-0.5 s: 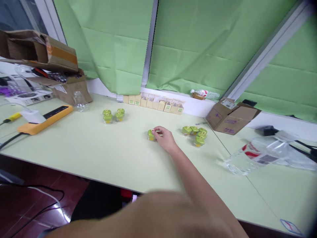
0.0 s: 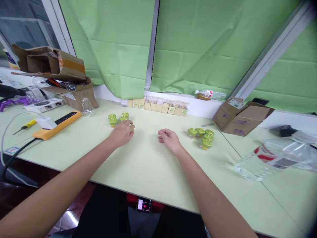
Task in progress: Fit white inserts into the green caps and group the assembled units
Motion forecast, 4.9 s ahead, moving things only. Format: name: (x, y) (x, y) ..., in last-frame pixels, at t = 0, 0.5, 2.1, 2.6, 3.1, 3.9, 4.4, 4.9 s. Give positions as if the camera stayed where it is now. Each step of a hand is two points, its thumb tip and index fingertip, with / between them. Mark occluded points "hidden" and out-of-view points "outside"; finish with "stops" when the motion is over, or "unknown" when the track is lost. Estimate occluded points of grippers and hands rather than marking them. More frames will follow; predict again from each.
green cap: (192, 132) hidden (158, 136) (159, 135) (159, 136) (157, 137) (166, 131) hidden
clear plastic cover: (192, 136) hidden hidden hidden hidden hidden (150, 132) hidden
left hand: (133, 132)/(135, 130) (130, 123)/(134, 121) (163, 142)/(163, 136) (163, 142)/(163, 137) (163, 142)/(163, 136) (163, 147)/(159, 122) (155, 135)/(156, 127) (157, 136)/(166, 129)
right hand: (160, 132)/(159, 134) (183, 127)/(185, 123) (126, 218)/(123, 219) unknown

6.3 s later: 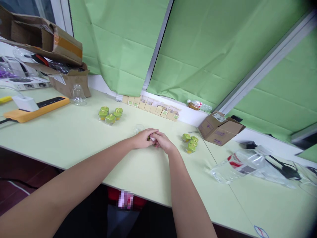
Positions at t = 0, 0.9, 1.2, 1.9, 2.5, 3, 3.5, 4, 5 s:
green cap: (149, 138) (148, 136) (149, 134) (149, 134) stops
white insert: hidden (152, 139) (155, 135) (160, 131) (157, 136) hidden hidden hidden hidden
left hand: (153, 141)/(160, 131) (151, 142)/(158, 133) (150, 139)/(154, 133) (151, 139)/(153, 133) (154, 139)/(153, 133) (155, 137)/(152, 131) (152, 137)/(155, 129) stops
right hand: (151, 136)/(151, 138) (151, 136)/(151, 138) (153, 132)/(155, 135) (157, 128)/(158, 132) (154, 135)/(155, 136) (157, 132)/(156, 133) (151, 130)/(150, 130) stops

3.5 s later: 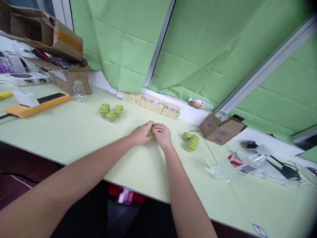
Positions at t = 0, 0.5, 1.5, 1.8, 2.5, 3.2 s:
right hand: (152, 128)/(151, 128) (154, 129)/(152, 129) (153, 129)/(151, 129) (153, 129)/(152, 129) (164, 123)/(164, 123) (165, 125)/(166, 125)

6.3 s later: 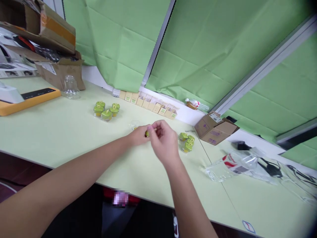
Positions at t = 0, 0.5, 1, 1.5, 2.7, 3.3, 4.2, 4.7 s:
green cap: hidden (148, 130) (149, 132) (147, 131) (147, 132) (149, 128) (153, 126) (152, 126)
right hand: (148, 128)/(148, 131) (153, 129)/(153, 128) (151, 132)/(148, 132) (150, 131)/(147, 132) (149, 131)/(147, 131) (151, 127)/(153, 127) stops

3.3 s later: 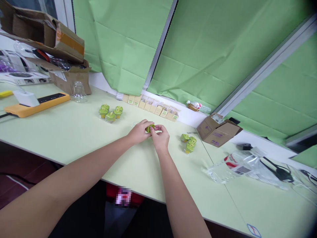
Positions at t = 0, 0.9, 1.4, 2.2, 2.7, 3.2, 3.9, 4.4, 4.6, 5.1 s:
white insert: hidden hidden hidden (155, 138) (158, 131) (156, 129) (155, 128) (153, 127) stops
left hand: (150, 132)/(155, 125) (152, 127)/(154, 126) (151, 127)/(151, 126) (151, 123)/(149, 124) (149, 123)/(148, 125) stops

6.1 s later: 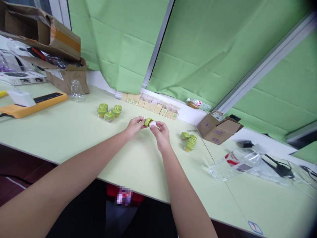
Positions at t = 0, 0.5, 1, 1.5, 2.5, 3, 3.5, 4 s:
green cap: (148, 122) (148, 122) (147, 122) (147, 124) (148, 121) (149, 122) (151, 134) (153, 130)
left hand: (148, 119)/(146, 122) (148, 119)/(147, 122) (148, 122)/(147, 122) (148, 123)/(147, 124) (149, 122)/(148, 122) (149, 123)/(149, 123) (151, 128)/(151, 130) (142, 127)/(144, 117)

